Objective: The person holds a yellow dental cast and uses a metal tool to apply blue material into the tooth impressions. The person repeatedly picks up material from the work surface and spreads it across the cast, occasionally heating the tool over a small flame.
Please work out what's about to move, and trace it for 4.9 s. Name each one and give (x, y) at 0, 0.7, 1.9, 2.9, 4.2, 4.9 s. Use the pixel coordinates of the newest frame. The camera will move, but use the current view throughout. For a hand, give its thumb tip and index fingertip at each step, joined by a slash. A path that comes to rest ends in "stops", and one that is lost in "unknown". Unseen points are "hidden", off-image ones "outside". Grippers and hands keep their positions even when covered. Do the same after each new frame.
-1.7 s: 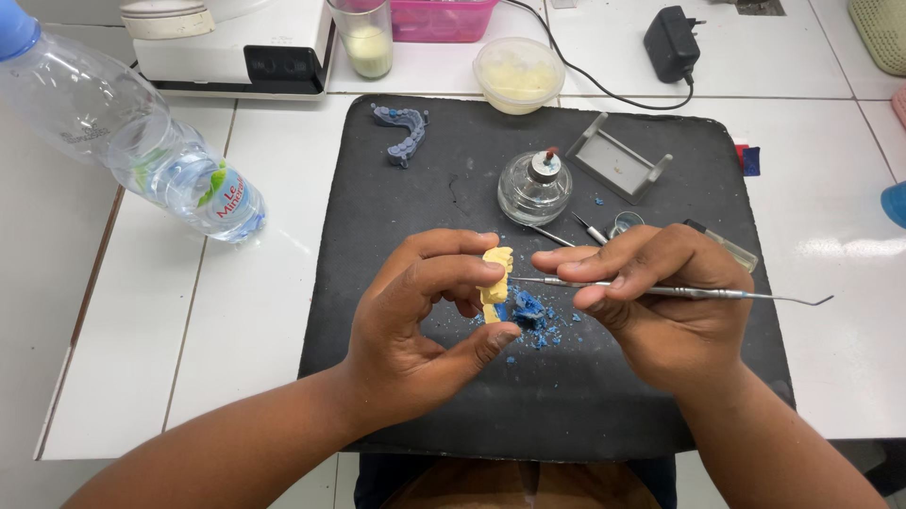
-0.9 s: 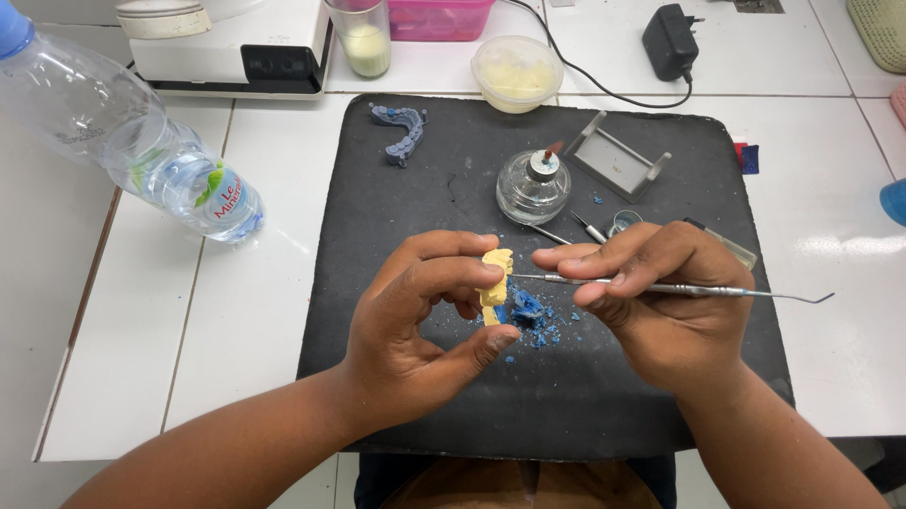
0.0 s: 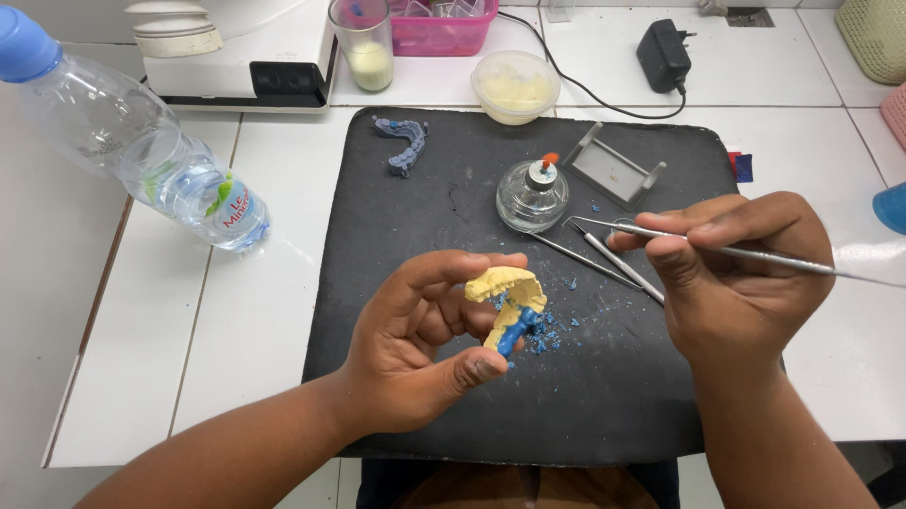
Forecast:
yellow dental cast with blue wax: (515, 300) (499, 289) (511, 292) (521, 312) (527, 342) (519, 358)
double-ended metal wax tool: (736, 252) (644, 249) (636, 279) (672, 332) (683, 392) (672, 403)
left hand: (495, 367)/(479, 271) (455, 323)/(470, 245) (499, 372)/(484, 302) (473, 330)/(504, 284) (475, 346)/(516, 309) (459, 334)/(521, 321)
right hand: (662, 235)/(698, 229) (593, 242)/(580, 240) (571, 283)/(589, 283) (594, 343)/(611, 332) (575, 414)/(624, 375) (565, 459)/(627, 398)

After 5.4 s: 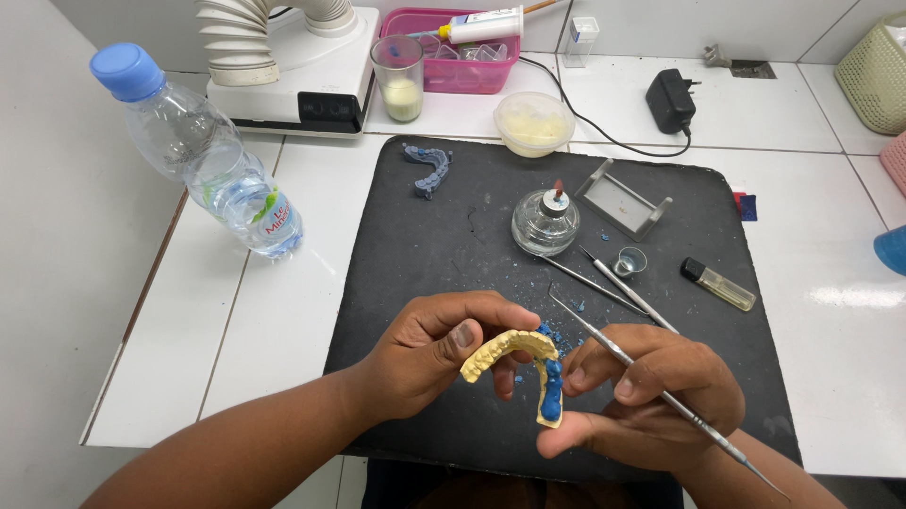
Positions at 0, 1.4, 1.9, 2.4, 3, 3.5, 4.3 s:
yellow dental cast with blue wax: (524, 355) (532, 341) (537, 346) (532, 316) (496, 309) (489, 323) (507, 290)
double-ended metal wax tool: (665, 393) (679, 372) (679, 378) (660, 363) (569, 368) (600, 347) (672, 303)
left hand: (468, 326)/(532, 324) (477, 344)/(522, 313) (483, 349)/(534, 315) (474, 303)/(516, 285) (482, 353)/(513, 275) (446, 333)/(511, 270) (494, 344)/(476, 237)
right hand: (568, 447)/(627, 384) (579, 395)/(635, 357) (580, 402)/(637, 364) (558, 390)/(618, 349) (502, 354)/(541, 351) (529, 362)/(565, 330) (650, 294)/(632, 275)

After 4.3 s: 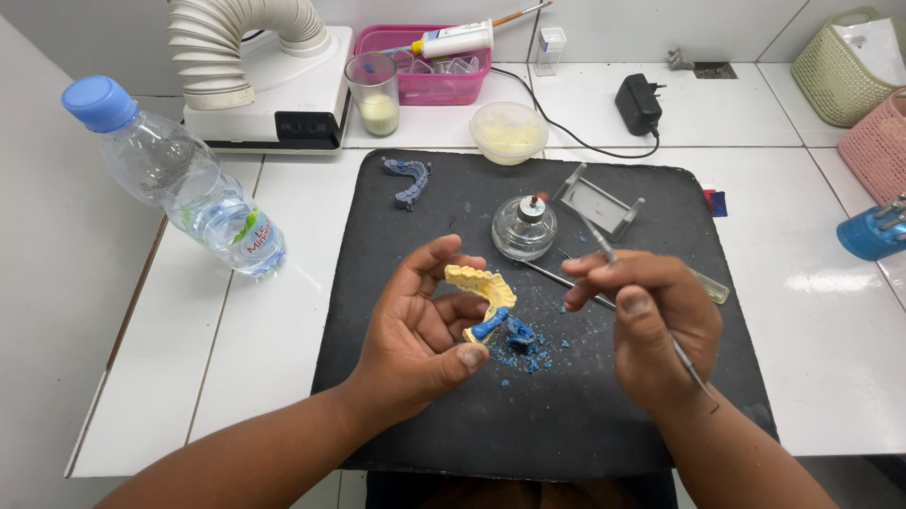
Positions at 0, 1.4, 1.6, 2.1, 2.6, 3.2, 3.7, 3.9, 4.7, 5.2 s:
yellow dental cast with blue wax: (488, 298) (474, 278) (481, 281) (487, 287) (486, 295) (482, 302) (488, 298) (485, 297) (487, 282) (486, 282)
double-ended metal wax tool: (644, 304) (627, 257) (630, 256) (623, 258) (615, 258) (616, 259) (618, 261) (619, 256) (626, 208) (627, 210)
left hand: (478, 351)/(457, 248) (476, 330)/(451, 245) (480, 333)/(459, 248) (485, 340)/(468, 253) (480, 345)/(466, 259) (477, 346)/(463, 263) (480, 346)/(468, 260) (478, 346)/(466, 260) (481, 325)/(463, 242) (477, 322)/(463, 242)
right hand: (623, 296)/(605, 279) (600, 277)/(610, 272) (596, 283)/(606, 281) (591, 285)/(598, 280) (585, 283)/(597, 281) (589, 288)/(598, 284) (596, 286)/(604, 279) (587, 284)/(599, 281) (588, 197)/(598, 196) (586, 199)/(597, 198)

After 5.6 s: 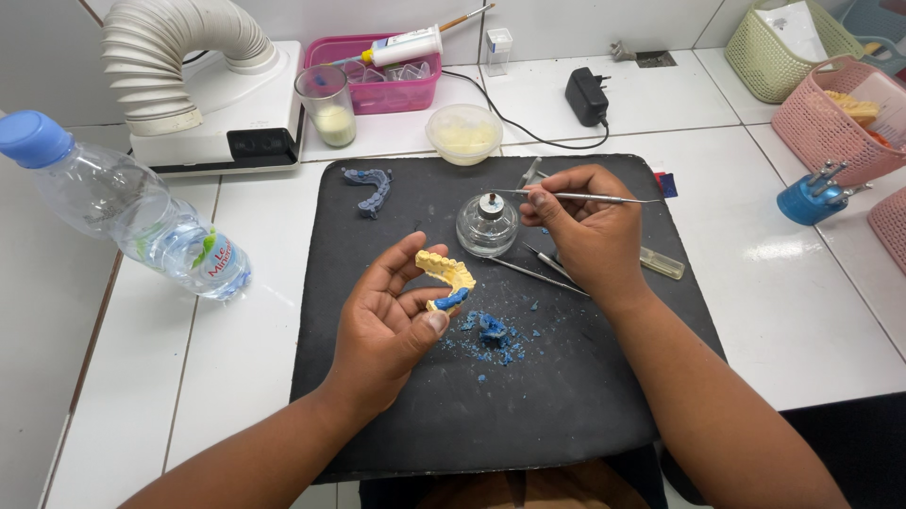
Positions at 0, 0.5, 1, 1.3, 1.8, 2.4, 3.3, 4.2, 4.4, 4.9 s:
yellow dental cast with blue wax: (449, 280) (448, 281) (436, 287) (434, 295) (452, 306) (453, 309) (452, 312) (417, 267) (421, 268) (427, 273)
double-ended metal wax tool: (579, 197) (580, 198) (598, 239) (578, 266) (592, 297) (594, 317) (597, 329) (588, 262) (587, 259) (572, 271)
left hand: (441, 314)/(421, 240) (441, 317)/(424, 243) (404, 302)/(424, 247) (390, 294)/(428, 260) (410, 303)/(447, 278) (407, 308)/(447, 284) (409, 312)/(447, 286) (391, 275)/(403, 232) (394, 278)/(405, 235) (401, 282)/(413, 238)
right hand: (538, 190)/(543, 186) (541, 191)/(544, 187) (566, 237)/(561, 226) (564, 269)/(556, 255) (564, 303)/(570, 292) (555, 319)/(560, 311) (549, 335)/(558, 333) (561, 284)/(562, 281) (560, 290)/(563, 289) (540, 306)/(543, 304)

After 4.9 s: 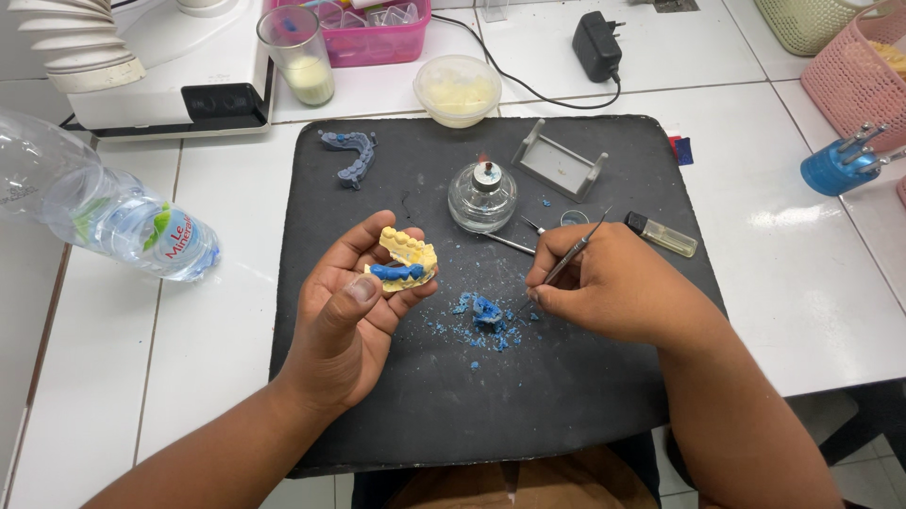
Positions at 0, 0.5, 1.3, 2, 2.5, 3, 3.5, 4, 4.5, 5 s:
yellow dental cast with blue wax: (405, 262) (408, 266) (411, 269) (420, 277) (423, 281) (423, 280) (417, 281) (424, 307) stops
double-ended metal wax tool: (569, 256) (570, 259) (583, 250) (580, 178) (579, 177) (591, 178) (612, 248) (591, 329) stops
left hand: (373, 276)/(391, 220) (376, 283)/(395, 223) (376, 288)/(397, 227) (389, 296)/(405, 234) (394, 299)/(412, 237) (391, 300)/(409, 238) (368, 285)/(416, 241) (378, 310)/(430, 272) (385, 309)/(431, 277) (385, 312)/(433, 276)
right hand: (533, 294)/(537, 292) (538, 296)/(540, 294) (546, 291)/(552, 289) (530, 170)/(534, 166) (529, 169)/(536, 167) (537, 172)/(545, 168) (573, 250)/(574, 238) (512, 332)/(539, 316) (505, 333)/(534, 321) (505, 333)/(533, 321)

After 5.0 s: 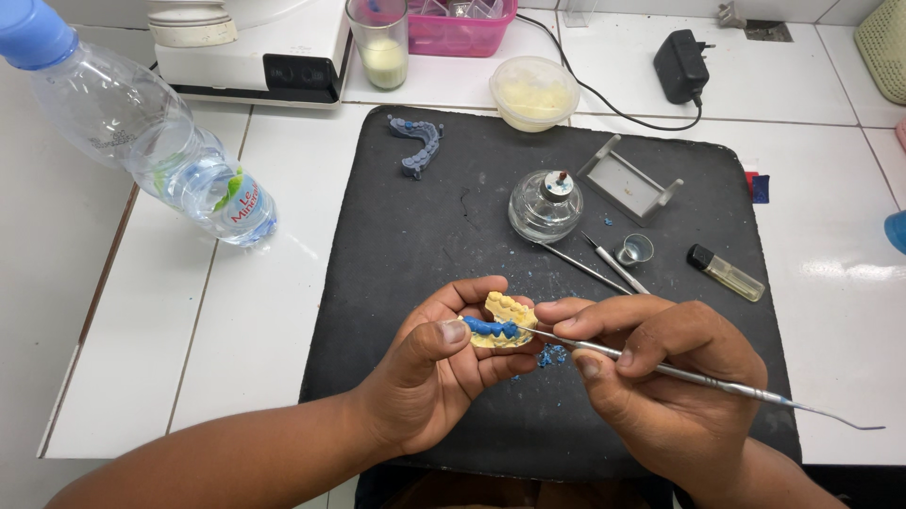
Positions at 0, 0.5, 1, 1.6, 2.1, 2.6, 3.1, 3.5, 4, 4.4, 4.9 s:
yellow dental cast with blue wax: (500, 322) (500, 323) (501, 324) (476, 285) (481, 288) (483, 293) (482, 297) (483, 299) (483, 303) (497, 309) (495, 314)
double-ended metal wax tool: (694, 376) (695, 381) (696, 387) (649, 285) (638, 285) (638, 282) (689, 265) (635, 274) (714, 231) (677, 206) (681, 209)
left hand: (464, 318)/(503, 285) (464, 317)/(504, 286) (464, 315)/(507, 285) (440, 287)/(477, 247) (446, 291)/(479, 250) (445, 295)/(481, 253) (446, 302)/(479, 257) (445, 304)/(482, 258) (450, 308)/(483, 260) (464, 319)/(492, 263) (466, 323)/(491, 269)
right hand: (590, 361)/(626, 355) (594, 369)/(634, 363) (590, 375)/(633, 371) (600, 319)/(613, 314) (595, 321)/(602, 316) (593, 318)/(604, 313) (617, 293)/(635, 283) (591, 311)/(600, 306) (632, 226)/(660, 222) (613, 185)/(636, 182) (617, 188)/(637, 188)

